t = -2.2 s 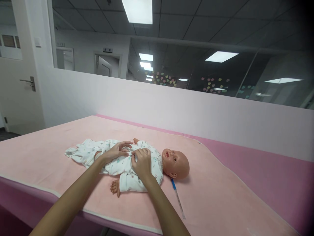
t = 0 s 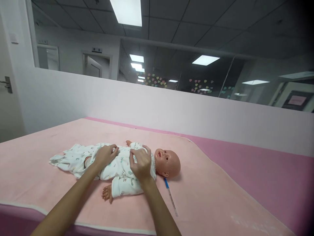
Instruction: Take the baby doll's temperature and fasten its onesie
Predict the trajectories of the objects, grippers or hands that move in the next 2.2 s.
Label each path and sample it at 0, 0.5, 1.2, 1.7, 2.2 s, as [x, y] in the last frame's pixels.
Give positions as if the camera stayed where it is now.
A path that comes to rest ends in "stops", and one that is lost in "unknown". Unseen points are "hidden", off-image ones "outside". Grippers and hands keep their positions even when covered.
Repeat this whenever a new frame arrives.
clear thermometer case with blue cap: [171, 196] [171, 196] [161, 182] [159, 182] [182, 153]

